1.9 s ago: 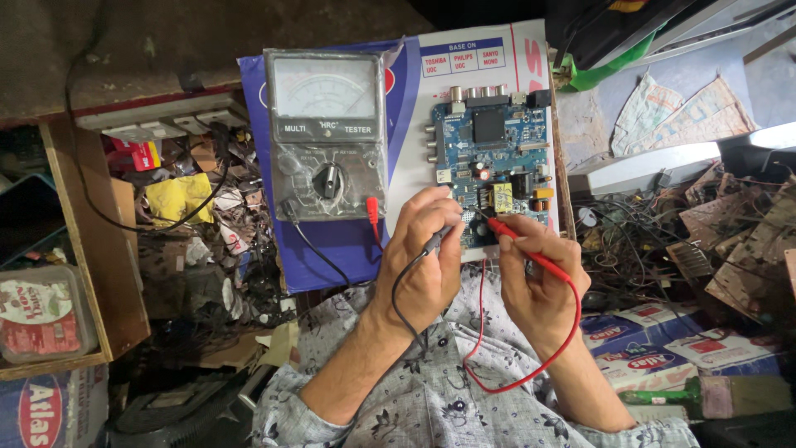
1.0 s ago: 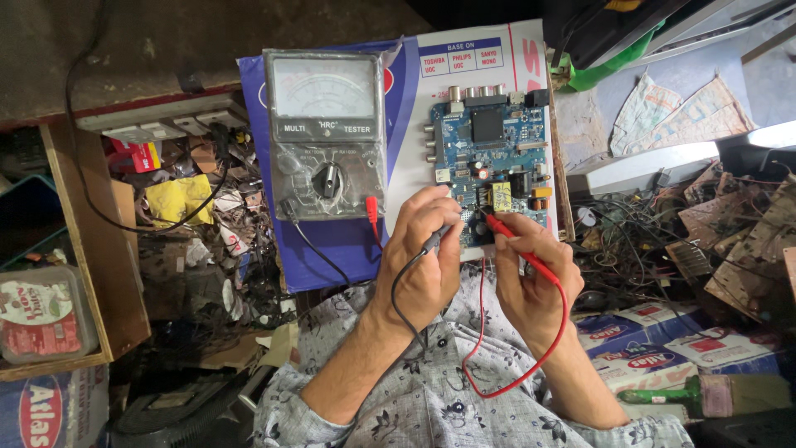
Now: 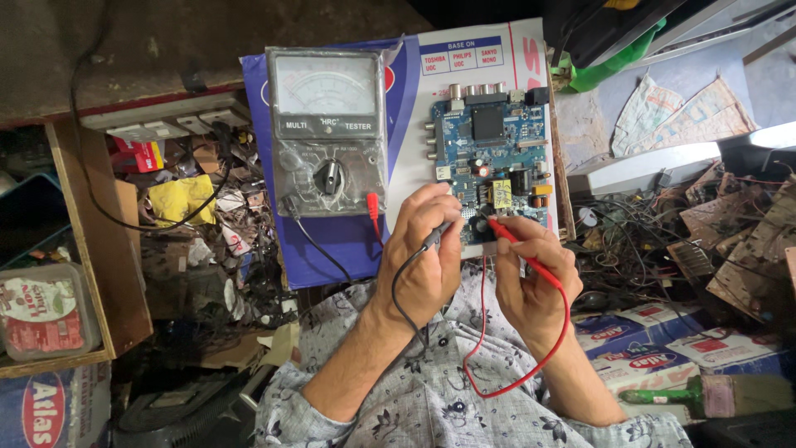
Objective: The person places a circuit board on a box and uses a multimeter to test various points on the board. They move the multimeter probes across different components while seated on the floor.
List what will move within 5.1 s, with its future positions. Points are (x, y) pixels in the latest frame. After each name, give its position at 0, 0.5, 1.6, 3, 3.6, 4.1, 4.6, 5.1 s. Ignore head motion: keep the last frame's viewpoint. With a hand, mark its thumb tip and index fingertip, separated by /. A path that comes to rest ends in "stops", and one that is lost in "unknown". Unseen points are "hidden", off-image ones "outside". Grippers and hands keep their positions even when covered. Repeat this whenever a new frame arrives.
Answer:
blue circuit board: (493, 165) (493, 165) (493, 165) (468, 172) (485, 180) (498, 173) stops
black multimeter probe: (438, 234) (437, 234) (466, 232) (426, 281) (412, 264) (417, 250) (425, 248) (426, 250)
red multimeter probe: (519, 249) (517, 248) (559, 267) (567, 126) (599, 216) (612, 220) (561, 280) (523, 266)
left hand: (459, 220)/(450, 208) (460, 222)/(449, 208) (492, 228)/(481, 212) (455, 277)/(434, 267) (441, 247)/(418, 245) (444, 236)/(421, 232) (452, 233)/(428, 228) (451, 231)/(432, 226)
right hand: (499, 240)/(520, 244) (496, 239)/(517, 242) (546, 261)/(571, 267) (541, 149)/(554, 124) (554, 197)/(582, 203) (567, 195)/(598, 205) (551, 268)/(548, 247) (503, 254)/(516, 247)

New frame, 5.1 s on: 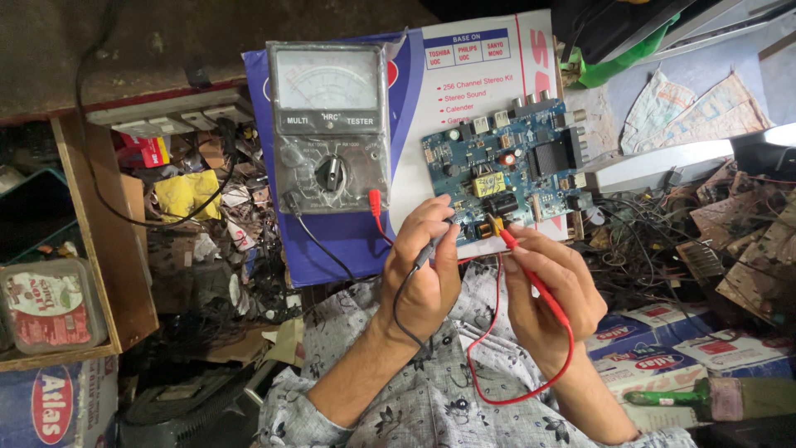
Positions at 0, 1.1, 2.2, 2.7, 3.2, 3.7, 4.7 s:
red multimeter probe: (527, 266) (521, 258) (519, 255) (518, 249) (517, 249) (517, 257) (517, 257)
right hand: (507, 253)/(520, 247) (500, 240)/(507, 235) (498, 239)/(505, 233) (498, 237)/(503, 226) (497, 237)/(502, 226) (498, 239)/(505, 235) (496, 237)/(503, 235)

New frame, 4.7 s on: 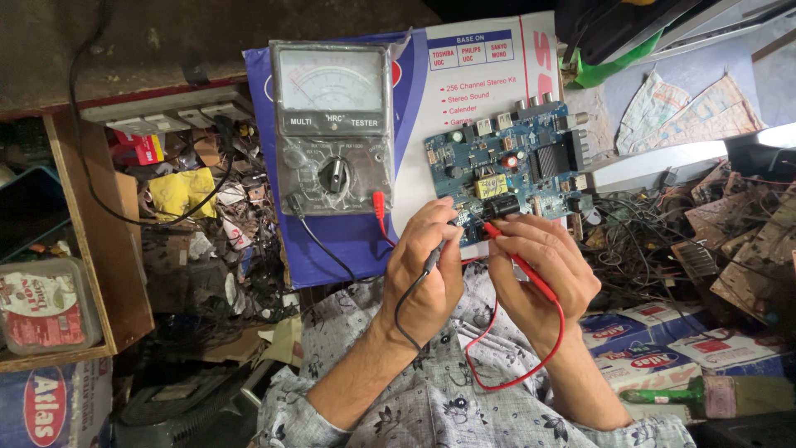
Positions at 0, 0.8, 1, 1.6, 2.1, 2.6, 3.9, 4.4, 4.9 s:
black multimeter probe: (435, 255) (438, 254) (442, 247) (422, 244) (410, 227) (405, 196) (448, 173) stops
red multimeter probe: (516, 258) (514, 250) (514, 248) (514, 259) (580, 267) (591, 264) (543, 194) stops
left hand: (458, 232)/(447, 227) (460, 229)/(449, 225) (460, 227)/(450, 222) (447, 226)/(435, 219) (441, 218)/(423, 207) (436, 191)/(415, 176) (469, 173)/(457, 150) stops
right hand: (495, 237)/(503, 236) (493, 240)/(500, 230) (492, 235)/(498, 226) (492, 239)/(504, 236) (565, 246)/(577, 239) (573, 245)/(595, 239) (523, 195)/(544, 184) (522, 197)/(547, 190) (520, 196)/(543, 190)

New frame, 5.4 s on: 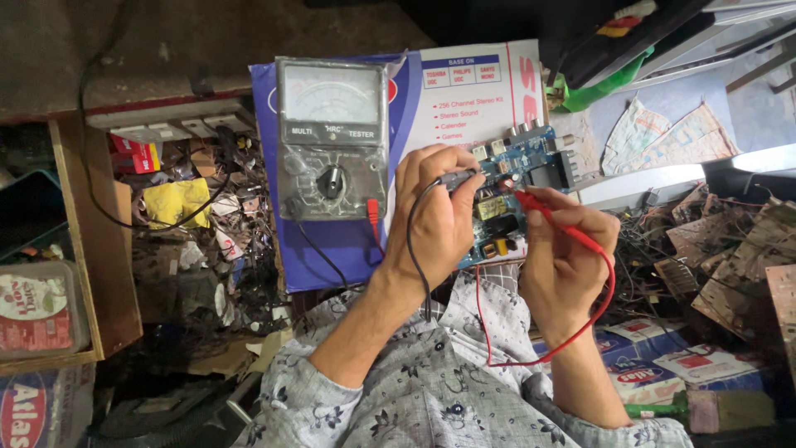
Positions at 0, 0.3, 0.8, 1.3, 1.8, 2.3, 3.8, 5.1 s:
blue circuit board: (501, 195) (501, 195) (501, 195) (501, 195) (501, 195) (501, 195) (501, 195) (480, 183)
black multimeter probe: (455, 178) (460, 172) (463, 177) (465, 178) (467, 179) (440, 244) (392, 234) (408, 239)
red multimeter probe: (555, 219) (546, 215) (541, 217) (542, 219) (538, 221) (564, 261) (549, 264) (565, 238)
left hand: (476, 179)/(464, 162) (481, 175)/(471, 154) (482, 179)/(472, 155) (481, 180)/(473, 156) (482, 182)/(474, 157) (473, 224)/(459, 215) (424, 235)/(403, 217) (442, 241)/(423, 225)
right hand: (532, 213)/(560, 212) (528, 211)/(552, 209) (521, 212)/(543, 211) (521, 212)/(542, 211) (515, 211)/(537, 212) (542, 250)/(567, 247) (511, 264)/(544, 248) (548, 235)/(557, 216)

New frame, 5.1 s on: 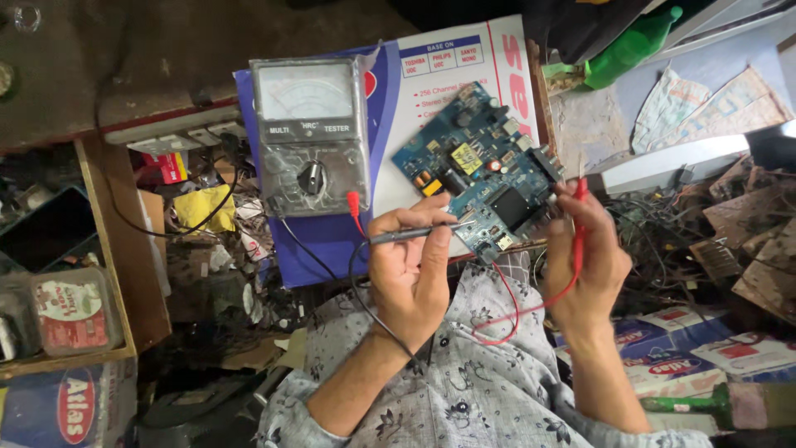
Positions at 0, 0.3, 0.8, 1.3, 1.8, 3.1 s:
black multimeter probe: (410, 233) (411, 224) (431, 258) (430, 258) (417, 252) (455, 236)
red multimeter probe: (578, 224) (580, 273) (551, 158) (554, 162) (592, 200) (509, 256)
left hand: (445, 234)/(424, 218) (448, 225)/(425, 214) (463, 253)/(440, 242) (461, 253)/(438, 241) (456, 243)/(433, 233) (466, 239)/(460, 227)
right hand: (560, 222)/(569, 201) (559, 256)/(565, 241) (497, 189)/(521, 134) (497, 190)/(523, 138) (546, 206)/(556, 168) (494, 242)/(503, 236)

